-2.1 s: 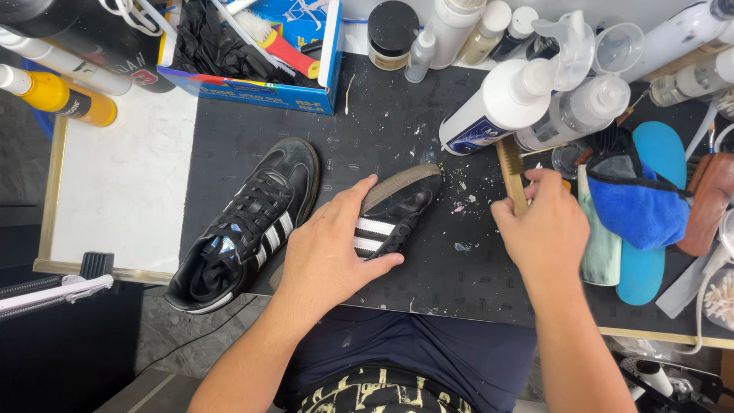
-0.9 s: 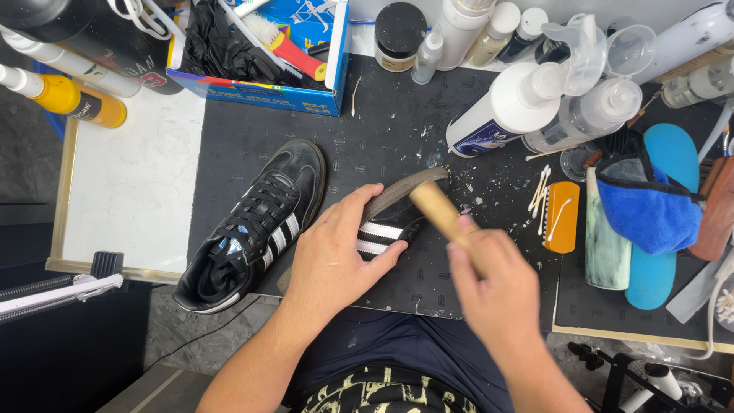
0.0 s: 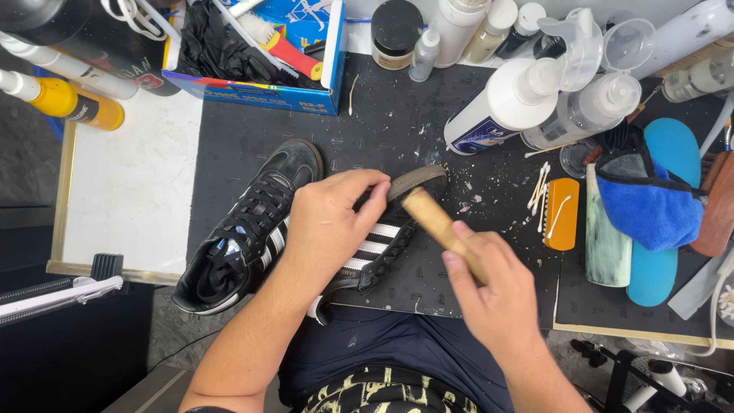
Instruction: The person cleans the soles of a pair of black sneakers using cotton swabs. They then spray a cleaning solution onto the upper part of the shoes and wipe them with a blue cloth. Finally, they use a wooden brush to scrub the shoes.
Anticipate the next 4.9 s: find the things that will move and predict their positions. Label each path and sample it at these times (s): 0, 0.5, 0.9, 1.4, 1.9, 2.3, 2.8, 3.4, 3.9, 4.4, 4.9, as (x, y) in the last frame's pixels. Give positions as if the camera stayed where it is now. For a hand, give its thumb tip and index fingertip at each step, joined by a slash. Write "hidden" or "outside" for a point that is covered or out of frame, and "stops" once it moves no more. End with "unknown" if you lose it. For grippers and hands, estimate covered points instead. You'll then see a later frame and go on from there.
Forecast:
black sneaker with white stripes: (373, 235) (366, 239) (368, 237) (372, 232) (376, 235) (381, 248) (377, 247) (338, 244) (164, 197) (251, 183) (218, 183)
black sneaker with white stripes and dusty toe: (249, 227) (249, 227) (249, 227) (249, 227) (249, 227) (249, 227) (249, 227) (249, 227) (247, 223) (281, 249) (263, 265)
wooden-handled brush: (448, 235) (465, 221) (435, 238) (457, 226) (492, 209) (496, 226) (475, 247) (485, 236) (497, 242) stops
left hand: (385, 186)/(384, 176) (376, 181)/(374, 176) (377, 181)/(377, 176) (405, 247)/(368, 169) (383, 265)/(364, 164) (363, 254)/(390, 188) (355, 232)/(394, 197) (339, 242)/(327, 178) (137, 190)/(152, 135) (242, 178)/(275, 137) (185, 250)/(140, 226)
right hand: (451, 252)/(460, 226) (458, 243)/(464, 221) (440, 255)/(445, 234) (457, 245)/(465, 223) (484, 229)/(498, 207) (492, 242)/(507, 214) (480, 265)/(487, 238) (476, 241)/(485, 220) (301, 152)/(311, 109) (376, 286)/(368, 244) (280, 219)/(266, 147)

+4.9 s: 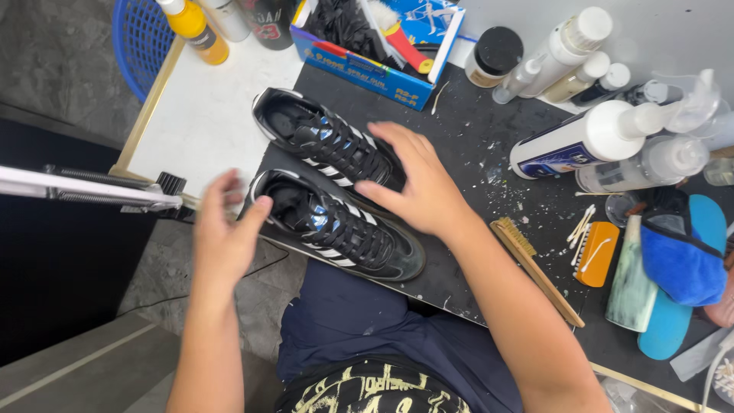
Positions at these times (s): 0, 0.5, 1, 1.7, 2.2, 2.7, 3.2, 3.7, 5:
black sneaker with white stripes: (330, 143) (423, 195) (460, 177) (467, 175) (467, 175) (467, 175) (427, 196) (346, 141) (358, 131)
black sneaker with white stripes and dusty toe: (335, 229) (353, 222) (396, 194) (407, 191) (412, 191) (399, 191) (310, 229) (337, 230) (421, 232)
left hand: (269, 196)/(235, 163) (322, 153)/(319, 131) (409, 122)/(402, 100) (391, 239)/(378, 191) (399, 195)/(402, 167) (415, 184)/(390, 173) (285, 200)/(274, 207) (328, 212)/(311, 225) (336, 144)/(313, 144)
right hand: (363, 193)/(376, 127) (415, 230)/(455, 167) (470, 193)/(497, 165) (440, 292)/(447, 263) (463, 281)/(444, 265) (445, 267)/(492, 231) (423, 273)/(480, 205) (410, 179)/(413, 117) (481, 277)/(511, 223)

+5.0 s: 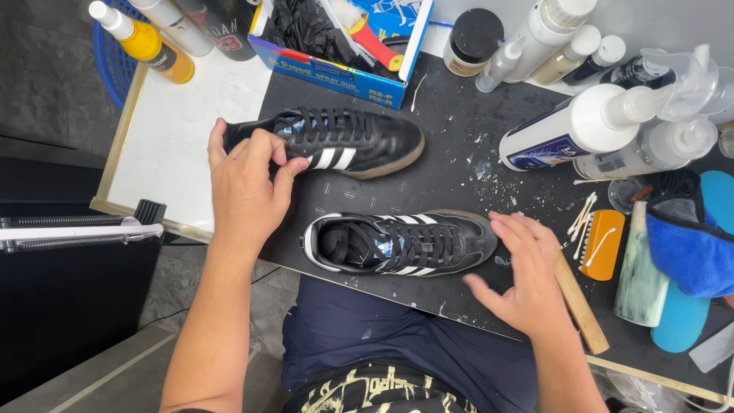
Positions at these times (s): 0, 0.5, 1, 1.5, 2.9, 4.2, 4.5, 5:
black sneaker with white stripes: (323, 142) (313, 133) (318, 139) (364, 123) (386, 115) (352, 150) (354, 156) (305, 155)
black sneaker with white stripes and dusty toe: (400, 243) (385, 234) (376, 227) stops
white trigger spray bottle with dark blue label: (579, 126) (579, 126) (579, 126) (574, 154) (506, 211) (569, 160) stops
left hand: (304, 157)/(278, 161) (304, 153)/(273, 168) (293, 148)/(266, 162) (335, 132)/(299, 148) (358, 129)/(318, 149) (399, 174)/(390, 168) (345, 202)/(360, 127) (328, 226)/(297, 208)
right hand: (473, 278)/(497, 221) (439, 262)/(465, 188) (530, 189)/(616, 179) (571, 122)/(598, 77) (487, 171)/(478, 138) (563, 143)/(614, 99) stops

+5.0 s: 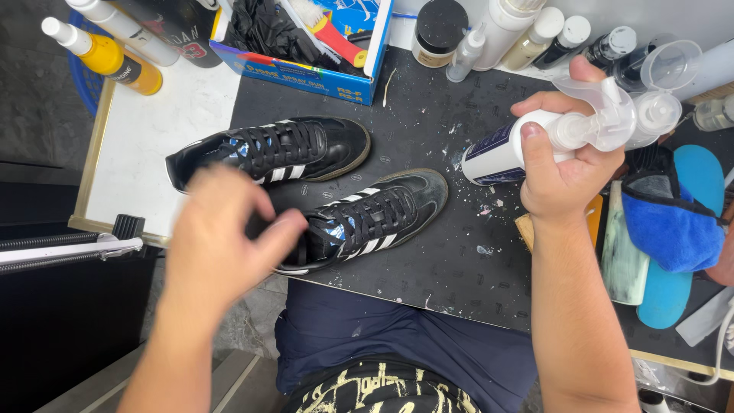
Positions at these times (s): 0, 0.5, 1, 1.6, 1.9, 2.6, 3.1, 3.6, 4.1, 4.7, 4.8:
black sneaker with white stripes and dusty toe: (356, 224) (390, 193) (392, 184) stops
white trigger spray bottle with dark blue label: (533, 143) (514, 259) (510, 273) (504, 271) (501, 271) (510, 267) (512, 266) (517, 260) (524, 253) stops
left hand: (298, 224)/(263, 209) (368, 215)/(328, 218) (381, 191)/(340, 201) stops
right hand: (528, 126)/(575, 77) (498, 244)/(491, 195) (472, 244)/(460, 209) (464, 243)/(456, 210) (461, 245)/(454, 211) (472, 233)/(467, 203) (477, 232)/(472, 199) (485, 222)/(479, 194) (493, 213)/(485, 188) stops

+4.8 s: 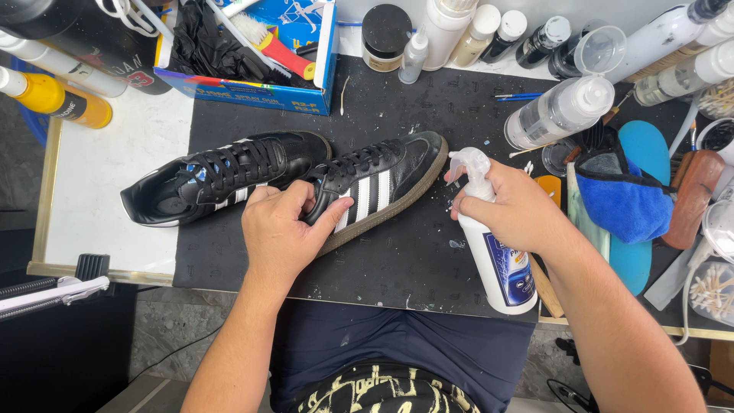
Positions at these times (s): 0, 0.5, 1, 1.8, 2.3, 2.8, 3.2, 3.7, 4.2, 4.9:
black sneaker with white stripes and dusty toe: (358, 192) (359, 196) (374, 203) (375, 196) (372, 195) (370, 198) (360, 203) (362, 209) stops
white trigger spray bottle with dark blue label: (494, 239) (498, 236) (546, 246) (518, 275) (502, 266) (506, 265) (500, 269) (495, 273) (500, 271) (503, 263)
left hand: (348, 201)/(312, 211) (348, 210)/(311, 217) (361, 220)/(328, 195) (381, 242)/(368, 152) (375, 244)/(363, 151) (370, 248)/(360, 159) (371, 241)/(350, 155) (379, 244)/(359, 161) stops
right hand: (461, 205)/(450, 182) (465, 202)/(452, 172) (530, 224)/(535, 175) (481, 246)/(469, 208) (470, 241)/(457, 205) (471, 238)/(460, 203) (464, 243)/(453, 207) (455, 251)/(443, 214) (460, 246)/(451, 213) (469, 245)/(452, 209)

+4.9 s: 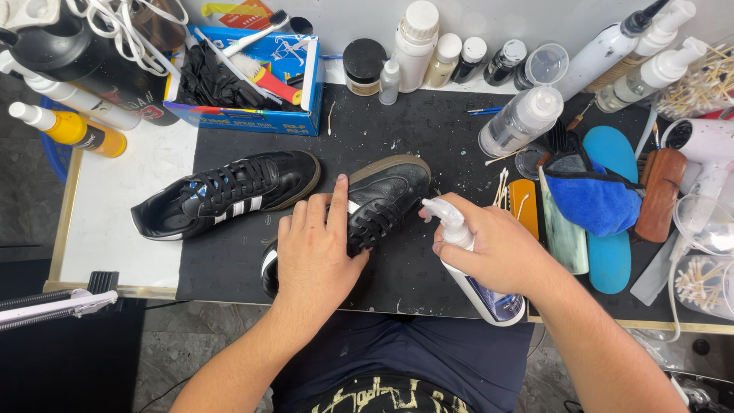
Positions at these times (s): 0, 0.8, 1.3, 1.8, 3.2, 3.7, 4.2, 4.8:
black sneaker with white stripes and dusty toe: (351, 220) (350, 227) (351, 229) (354, 233) (355, 229) (363, 242) (377, 225) (379, 224)
white trigger spray bottle with dark blue label: (475, 265) (484, 257) (482, 260) (483, 266) (495, 269) (494, 266) (479, 260) (472, 261)
left hand: (364, 254)/(338, 178) (362, 258)/(340, 183) (369, 256)/(350, 187) (371, 253)/(359, 193) (385, 262)/(357, 197) (351, 291)/(335, 227) (376, 270)/(353, 222) (377, 270)/(353, 224)
right hand: (443, 249)/(428, 219) (448, 235)/(440, 209) (445, 237)/(437, 208) (444, 242)/(437, 215) (458, 244)/(448, 217) (459, 244)/(446, 215) (444, 237)/(438, 209) (437, 239)/(432, 211)

